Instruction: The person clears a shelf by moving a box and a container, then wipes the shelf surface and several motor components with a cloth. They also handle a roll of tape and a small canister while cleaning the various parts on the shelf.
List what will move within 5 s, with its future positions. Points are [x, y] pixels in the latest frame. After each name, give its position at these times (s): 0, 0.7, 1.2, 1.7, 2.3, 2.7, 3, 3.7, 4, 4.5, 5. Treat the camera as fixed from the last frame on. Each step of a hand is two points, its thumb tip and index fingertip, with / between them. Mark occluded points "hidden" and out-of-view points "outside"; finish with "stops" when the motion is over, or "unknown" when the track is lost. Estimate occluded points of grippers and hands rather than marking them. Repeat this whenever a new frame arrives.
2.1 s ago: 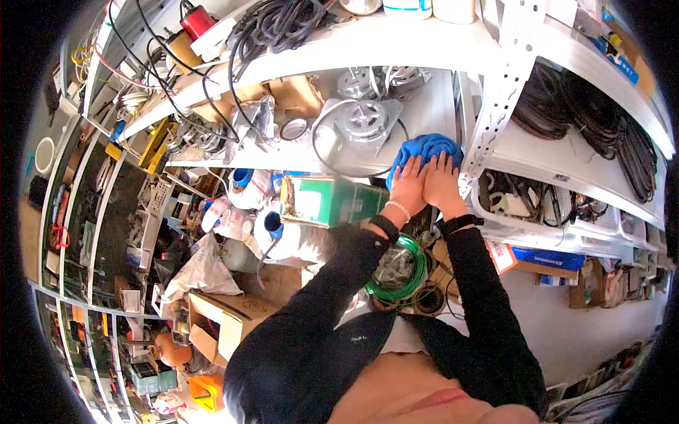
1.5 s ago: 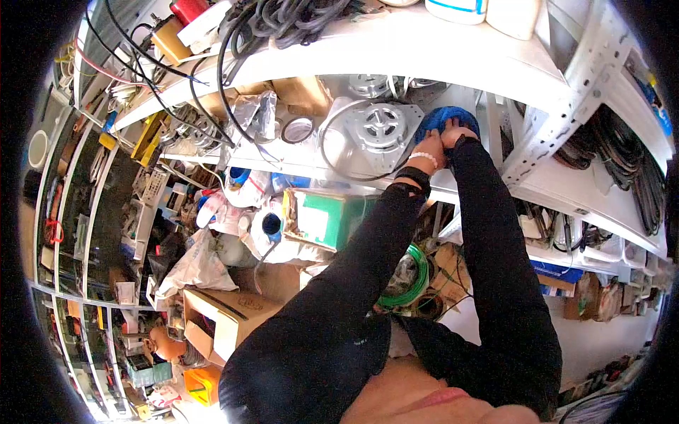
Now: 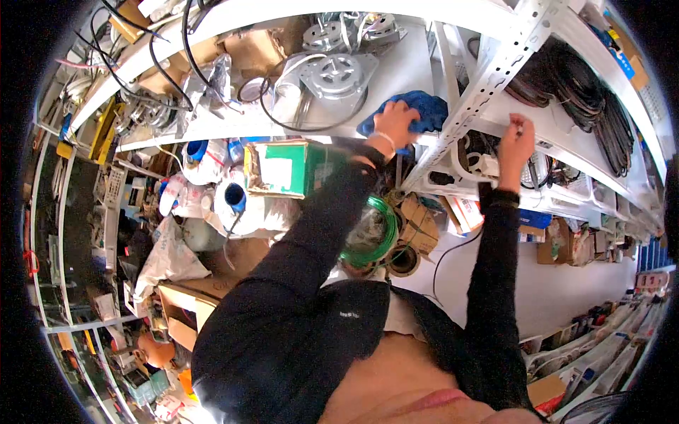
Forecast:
blue cloth: [416, 111] [452, 79] [442, 69] [433, 60] [422, 121] [410, 165] [404, 217] [400, 92] [398, 98] [419, 55] [413, 85]
left hand: [418, 133]/[415, 112] [456, 94]/[464, 88] [440, 42]/[440, 37] [435, 42]/[434, 39] [423, 104]/[425, 104] [403, 180]/[408, 171] [410, 203]/[424, 197] [343, 204]/[347, 195] [342, 189]/[347, 182] [318, 227]/[321, 221] [269, 240]/[268, 230]
right hand: [511, 124]/[511, 116] [512, 111]/[508, 109] [513, 111]/[510, 111] [511, 112]/[509, 111] [535, 130]/[530, 123] [449, 189]/[454, 174] [416, 208]/[415, 188] [368, 109]/[376, 89] [384, 118]/[382, 101] [403, 66]/[408, 68] [393, 98]/[398, 90]

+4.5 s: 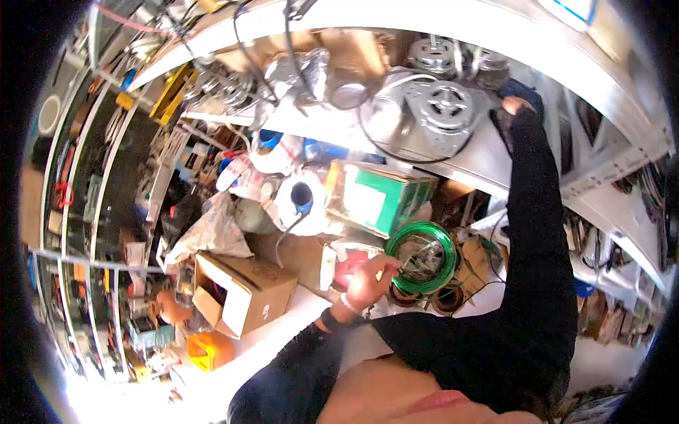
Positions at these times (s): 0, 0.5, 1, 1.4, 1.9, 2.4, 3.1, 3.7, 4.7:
blue cloth: [522, 98] [514, 133] [511, 146] [493, 164] [636, 187] [538, 19] [594, 94] [324, 28] [491, 157]
left hand: [391, 269]/[397, 264] [354, 303]/[357, 296] unknown
right hand: [505, 106]/[508, 109] [493, 142]/[498, 134] [497, 163]/[498, 151] [469, 184]/[473, 171] [645, 172]/[655, 173] [530, 67]/[563, 40] [608, 158]/[633, 143] [544, 173]/[557, 145] [472, 151]/[495, 134]

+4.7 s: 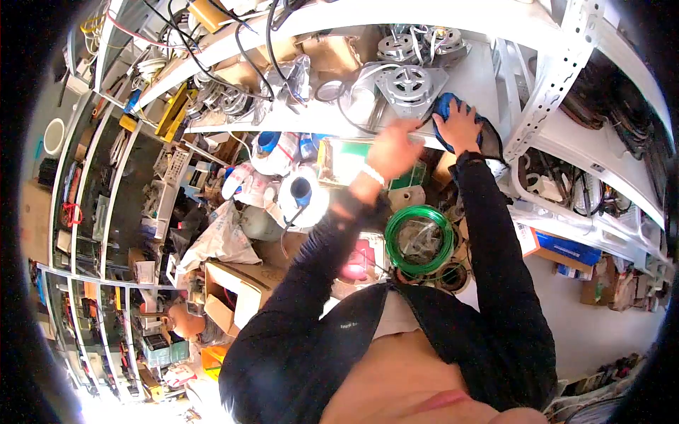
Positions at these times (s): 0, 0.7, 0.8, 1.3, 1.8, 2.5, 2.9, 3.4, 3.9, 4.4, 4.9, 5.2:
blue cloth: [456, 121] [462, 137] [463, 138] [463, 136] [463, 137] [461, 139] [461, 139] [460, 136] [454, 134] [435, 101] [443, 130] [449, 134]
silver motor with cable: [410, 87] [414, 87] [417, 88] [466, 80] [483, 69] stops
left hand: [421, 142]/[417, 125] [416, 75]/[400, 74] [418, 72]/[405, 73] [464, 63]/[463, 63] [489, 54]/[475, 56] [404, 102]/[391, 99] [398, 82]/[389, 87] [463, 36]/[462, 31] [439, 188]/[419, 179] [409, 246]/[406, 241] [413, 187]/[412, 170] [429, 68]/[423, 70]
right hand: [438, 117]/[457, 101] [452, 145]/[461, 123] [454, 149]/[459, 128] [455, 151]/[459, 130] [456, 150]/[459, 129] [453, 148]/[458, 127] [453, 147]/[459, 127] [456, 147]/[461, 127] [442, 128]/[459, 112] [426, 94]/[444, 83] [437, 131]/[445, 112] [444, 140]/[451, 120]

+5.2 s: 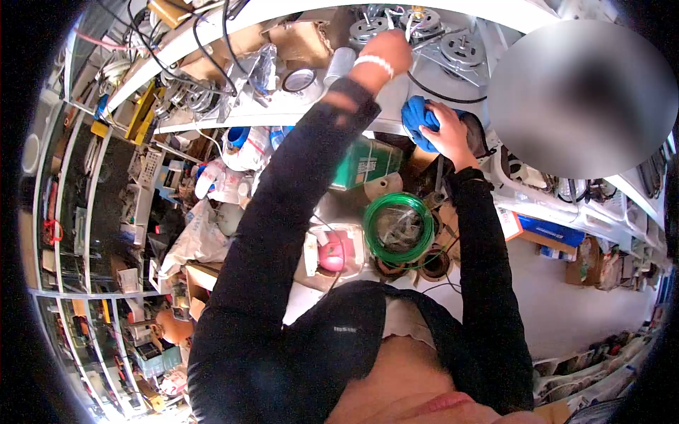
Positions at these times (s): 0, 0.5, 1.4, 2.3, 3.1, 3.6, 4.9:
blue cloth: [428, 122] [436, 129] [407, 86] [409, 88] [405, 135] [455, 105] [429, 111]
left hand: [406, 52]/[398, 55] [416, 83]/[405, 80] [423, 37]/[424, 41] [419, 40]/[419, 40] [419, 33]/[421, 37] [430, 29]/[430, 34] [345, 39]/[340, 32]
right hand: [422, 129]/[429, 107] [428, 133]/[432, 114] [401, 79]/[414, 58] [394, 75]/[403, 57] [396, 137]/[393, 123] [429, 126]/[442, 86] [426, 134]/[415, 108]

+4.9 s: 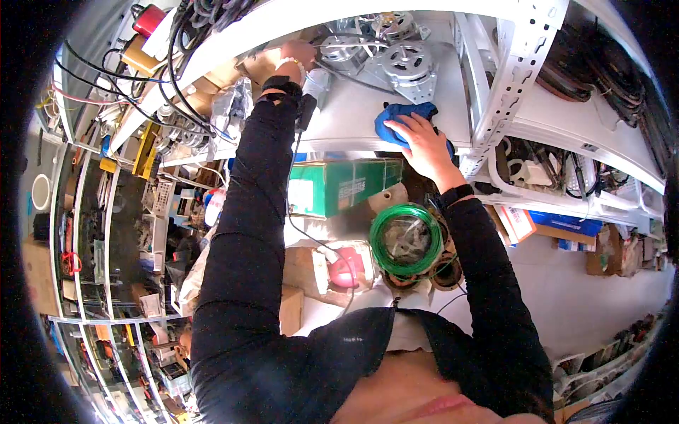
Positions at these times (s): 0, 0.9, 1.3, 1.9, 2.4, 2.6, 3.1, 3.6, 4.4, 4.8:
blue cloth: [406, 124] [387, 201] [342, 242] [208, 274] [222, 280] [236, 277] [233, 209] [292, 184] [400, 171] [396, 188]
green cardboard box: [337, 188] [337, 188] [337, 188] [312, 186] stops
left hand: [316, 58]/[312, 52] [387, 242]/[351, 197] [340, 252]/[332, 234] [199, 280]/[194, 271] [219, 286]/[214, 275] [220, 280]/[218, 272] [235, 240]/[228, 202] [270, 103]/[277, 99] [302, 88]/[301, 90] [304, 97]/[308, 75]
right hand: [407, 149]/[390, 123] [398, 198]/[393, 176] [340, 243]/[336, 203] [312, 215]/[293, 188] [256, 285]/[237, 249] [253, 288]/[247, 255] [227, 227]/[246, 199] [291, 182]/[306, 169] [410, 181]/[431, 160] [411, 198]/[428, 177]

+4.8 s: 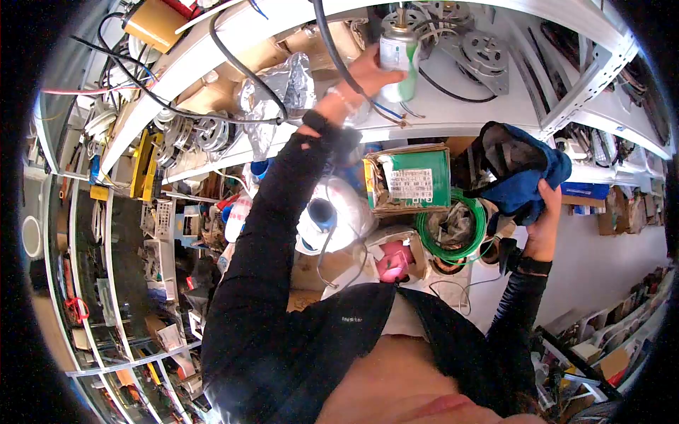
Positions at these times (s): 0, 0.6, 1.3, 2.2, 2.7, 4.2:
blue cloth: [517, 172] [524, 204] [465, 119] [415, 101] [393, 110] [390, 87]
white and green spray can: [398, 61] [453, 66] stops
round metal tin: [343, 96] [343, 96] [343, 96] [343, 102] [343, 106] [307, 188]
left hand: [408, 75]/[398, 51] [461, 84]/[441, 50] [396, 105]/[400, 98] [374, 79]/[385, 67] [344, 121]/[339, 107] [295, 210]/[290, 200]
right hand: [542, 181]/[539, 160] [537, 214]/[542, 193] [477, 123]/[482, 88] [384, 92]/[376, 70] [407, 127]/[379, 106] [390, 92]/[379, 68]

